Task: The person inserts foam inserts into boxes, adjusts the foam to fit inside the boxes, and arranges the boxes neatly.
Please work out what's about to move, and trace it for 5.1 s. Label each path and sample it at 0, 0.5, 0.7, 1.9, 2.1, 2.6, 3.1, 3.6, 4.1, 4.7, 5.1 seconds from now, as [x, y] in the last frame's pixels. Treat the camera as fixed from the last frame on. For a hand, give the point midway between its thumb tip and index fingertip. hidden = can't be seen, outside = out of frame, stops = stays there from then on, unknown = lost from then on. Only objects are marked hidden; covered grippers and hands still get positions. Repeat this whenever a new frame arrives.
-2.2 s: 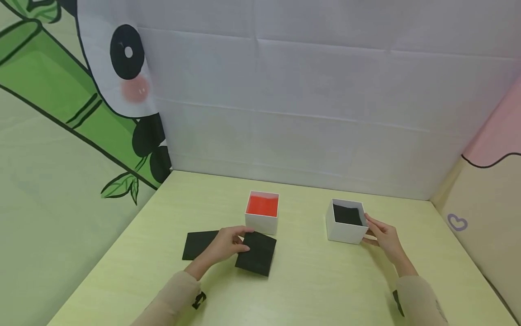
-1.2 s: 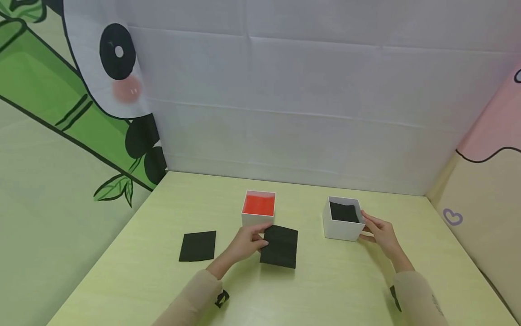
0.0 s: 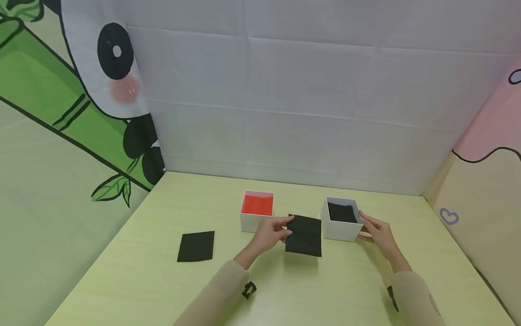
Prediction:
black foam square: [304, 235] [314, 227] [318, 223] [338, 208] [340, 207] [341, 207] stops
left hand: [286, 225] [295, 217] [300, 213] [319, 199] [321, 198] [325, 198] [327, 199] [325, 202] [325, 204] stops

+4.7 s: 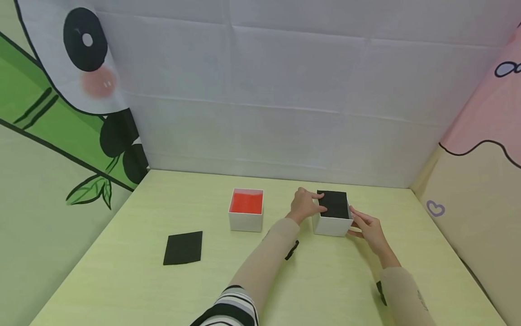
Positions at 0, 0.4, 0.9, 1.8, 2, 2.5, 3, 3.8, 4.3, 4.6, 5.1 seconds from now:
left hand: [317, 201] [317, 204] [336, 207] [344, 214] [345, 215] [341, 217] [332, 218] [326, 210] stops

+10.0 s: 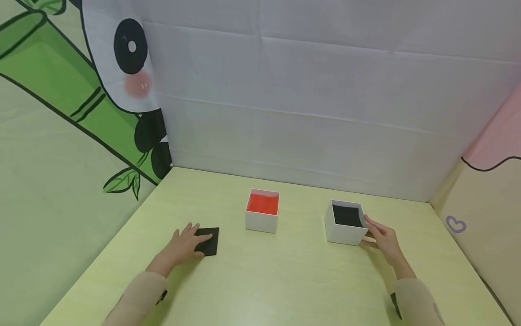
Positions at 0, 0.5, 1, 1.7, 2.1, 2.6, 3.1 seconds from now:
black foam square: [205, 242] [201, 241] [200, 240] [202, 230] [206, 231] [227, 232] [242, 238]
left hand: [200, 244] [196, 242] [193, 236] [189, 220] [194, 220] [209, 221] [222, 224]

